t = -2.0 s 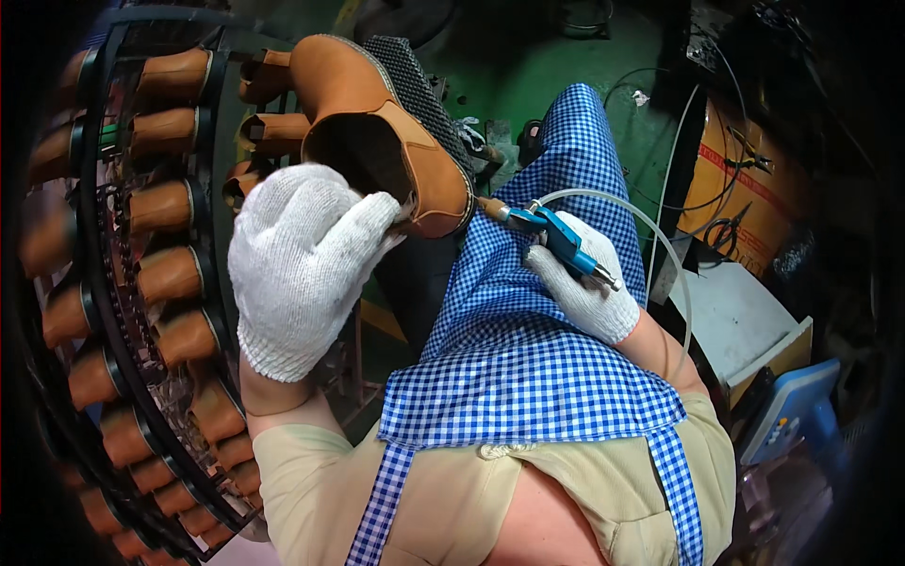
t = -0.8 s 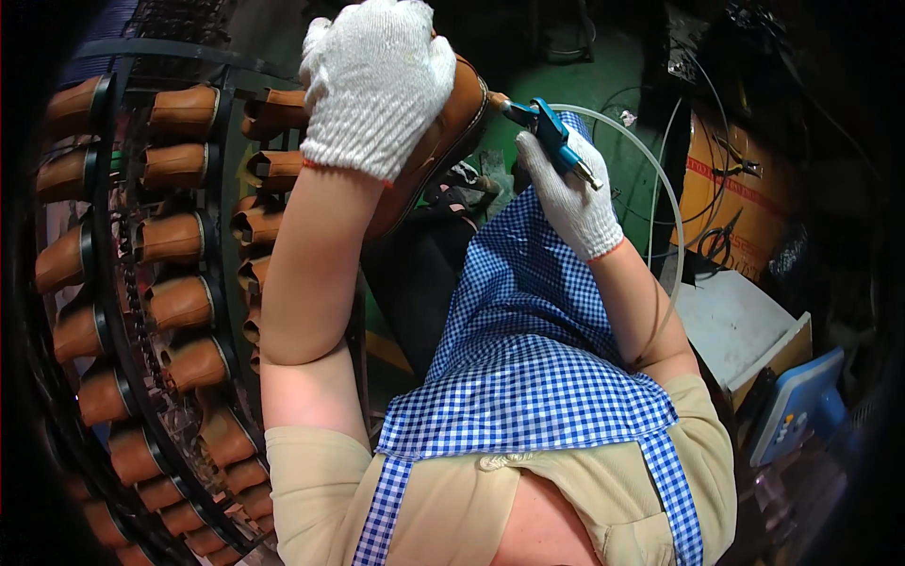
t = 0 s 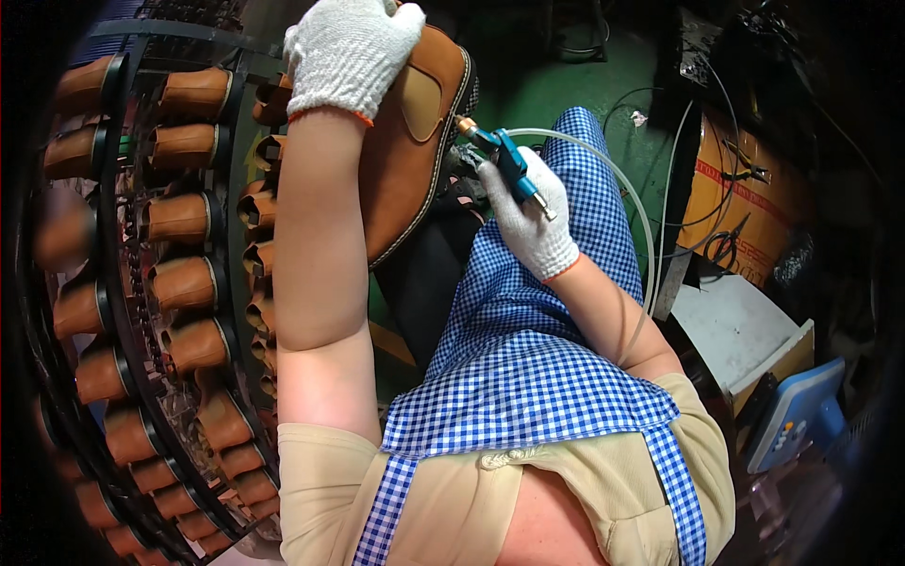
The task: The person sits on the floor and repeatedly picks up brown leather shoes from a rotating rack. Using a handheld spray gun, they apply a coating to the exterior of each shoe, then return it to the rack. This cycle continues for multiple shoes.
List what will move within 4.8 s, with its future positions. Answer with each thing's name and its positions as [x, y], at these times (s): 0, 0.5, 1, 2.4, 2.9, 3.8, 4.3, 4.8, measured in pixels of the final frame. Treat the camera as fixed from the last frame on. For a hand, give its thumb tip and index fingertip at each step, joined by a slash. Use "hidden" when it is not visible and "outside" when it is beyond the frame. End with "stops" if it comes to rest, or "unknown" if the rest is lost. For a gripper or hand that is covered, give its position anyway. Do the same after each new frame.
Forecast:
blue spray gun with hose: [509, 161] [498, 186] [509, 207] [602, 246] [603, 190] [502, 127] [464, 171] [460, 218]
brown leather ankle boot: [410, 141] [391, 144] [390, 157] [417, 146] [422, 120] [414, 113] [399, 122] [400, 124]
black textured swivel shoe stand: hidden hidden hidden hidden hidden [425, 157] [425, 142] [430, 135]
left hand: [406, 7]/[379, 19] [339, 249]/[319, 215] [356, 283]/[348, 247] [440, 205]/[450, 134] [471, 150]/[441, 95] [435, 62]/[394, 45] [420, 60]/[374, 48] [415, 55]/[367, 23]
right hand: [479, 172]/[489, 165] [473, 200]/[482, 193] [483, 225]/[499, 223] [574, 269]/[592, 259] [571, 197]/[580, 197] [475, 136]/[485, 138] [439, 186]/[450, 176] [445, 230]/[459, 220]

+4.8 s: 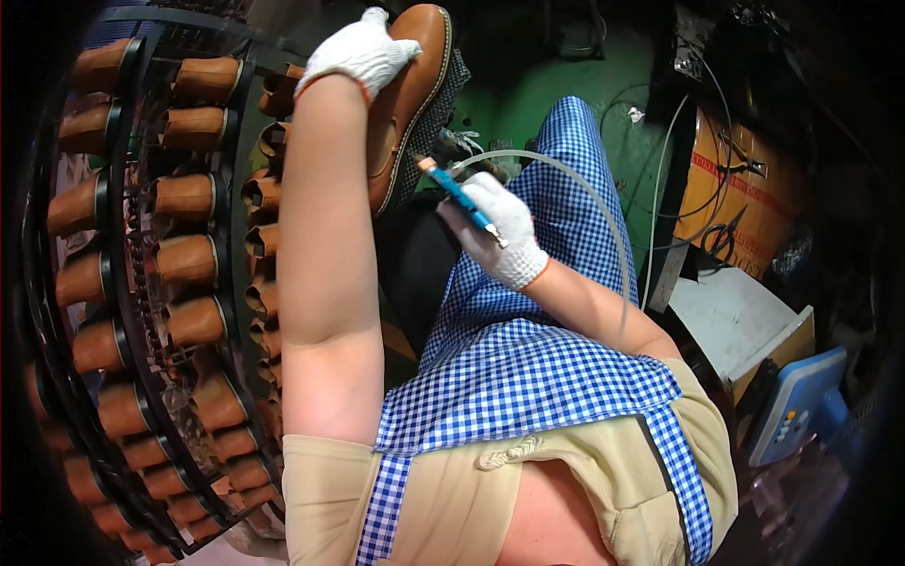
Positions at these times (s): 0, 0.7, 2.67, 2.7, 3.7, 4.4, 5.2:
blue spray gun with hose: [458, 195] [530, 105] [505, 92] [507, 91] [520, 172] [508, 178] [570, 219]
brown leather ankle boot: [403, 106] [373, 121] [201, 343] stops
brown leather ankle boot: [195, 321] [195, 321] [242, 369] [247, 375] [386, 122] [390, 129] [431, 109]
black textured swivel shoe stand: [431, 120] hidden [447, 105] [447, 105] [447, 105] [445, 107] [447, 98]
left hand: [419, 41]/[375, 13] [374, 195]/[359, 189] [233, 388]/[229, 399] [244, 405]/[237, 416] [389, 234]/[375, 214] [362, 258]/[365, 226] [415, 190]/[459, 151]
right hand: [443, 208]/[456, 197] [515, 115]/[508, 116] [484, 109]/[496, 99] [486, 109]/[497, 97] [500, 194]/[508, 180] [483, 196]/[497, 193] [538, 237]/[559, 236]

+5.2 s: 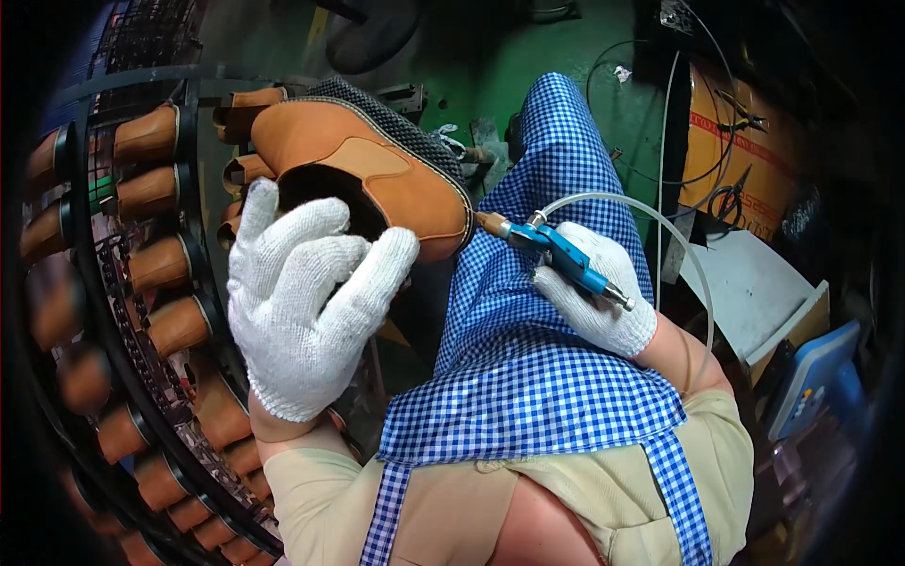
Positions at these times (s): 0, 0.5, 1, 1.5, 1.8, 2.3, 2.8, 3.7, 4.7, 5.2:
blue spray gun with hose: [559, 252] [582, 219] [525, 85] [487, 93] [489, 112] [463, 166] [528, 231] [574, 156] [455, 120] [448, 171]
brown leather ankle boot: [365, 177] [437, 143] [388, 102] [354, 125] [351, 133] [353, 144] [358, 156] [343, 125] [367, 126] [343, 172]
black textured swivel shoe stand: [396, 120] hidden hidden hidden hidden hidden hidden hidden [398, 153] [396, 128]
left hand: [372, 282]/[407, 239] [405, 149]/[427, 100] outside [291, 42]/[250, 17] [362, 264]/[297, 213] [410, 291]/[349, 255] [390, 285]/[391, 261] [459, 129]/[431, 87] [377, 20]/[323, 22] [323, 48]/[310, 75]
right hand: [525, 280]/[548, 272] [548, 240]/[567, 236] [493, 104]/[504, 106] [451, 106]/[468, 109] [453, 127]/[468, 124] [437, 188]/[448, 177] [501, 259]/[522, 247] [543, 173]/[552, 169] [430, 138]/[448, 136] [424, 192]/[439, 183]

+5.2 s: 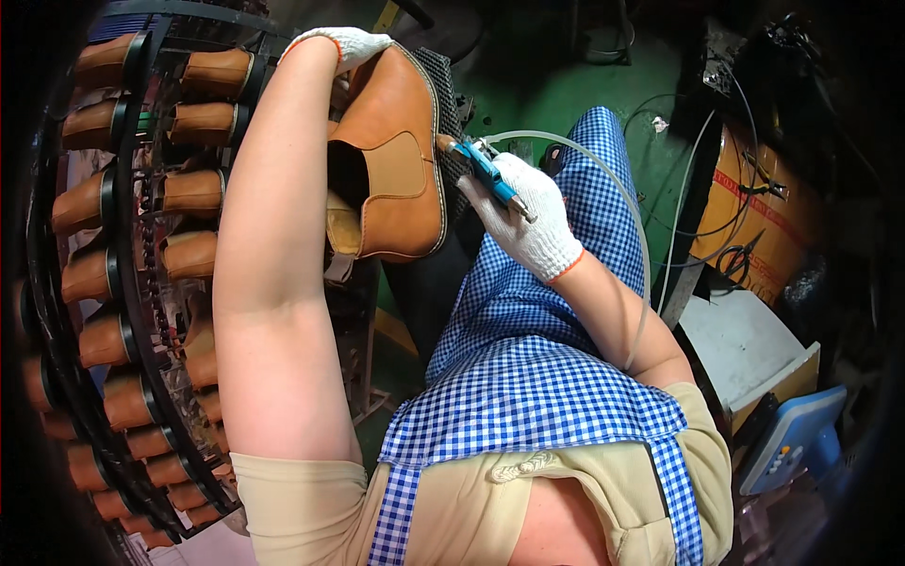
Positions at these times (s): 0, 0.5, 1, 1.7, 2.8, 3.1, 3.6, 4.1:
blue spray gun with hose: [486, 171] [522, 186] [527, 127] [543, 104] [540, 118] [536, 121] [538, 155] [525, 194]
brown leather ankle boot: [386, 158] [386, 161] [377, 161] [229, 331] [184, 306] stops
brown leather ankle boot: [190, 253] [190, 253] [190, 253] [190, 253] [187, 248] [211, 323] [379, 130] [394, 136]
left hand: [394, 42]/[375, 64] [368, 51]/[351, 74] [422, 266]/[385, 266] [271, 387]/[243, 403] [181, 223]/[175, 226] [215, 339]/[208, 350] [404, 216]/[373, 218] [376, 274]/[346, 258]
right hand: [462, 185]/[476, 181] [501, 203]/[512, 193] [502, 139]/[505, 131] [525, 117]/[527, 87] [522, 132]/[525, 123] [517, 137]/[520, 120] [513, 180]/[519, 159] [502, 214]/[512, 207]

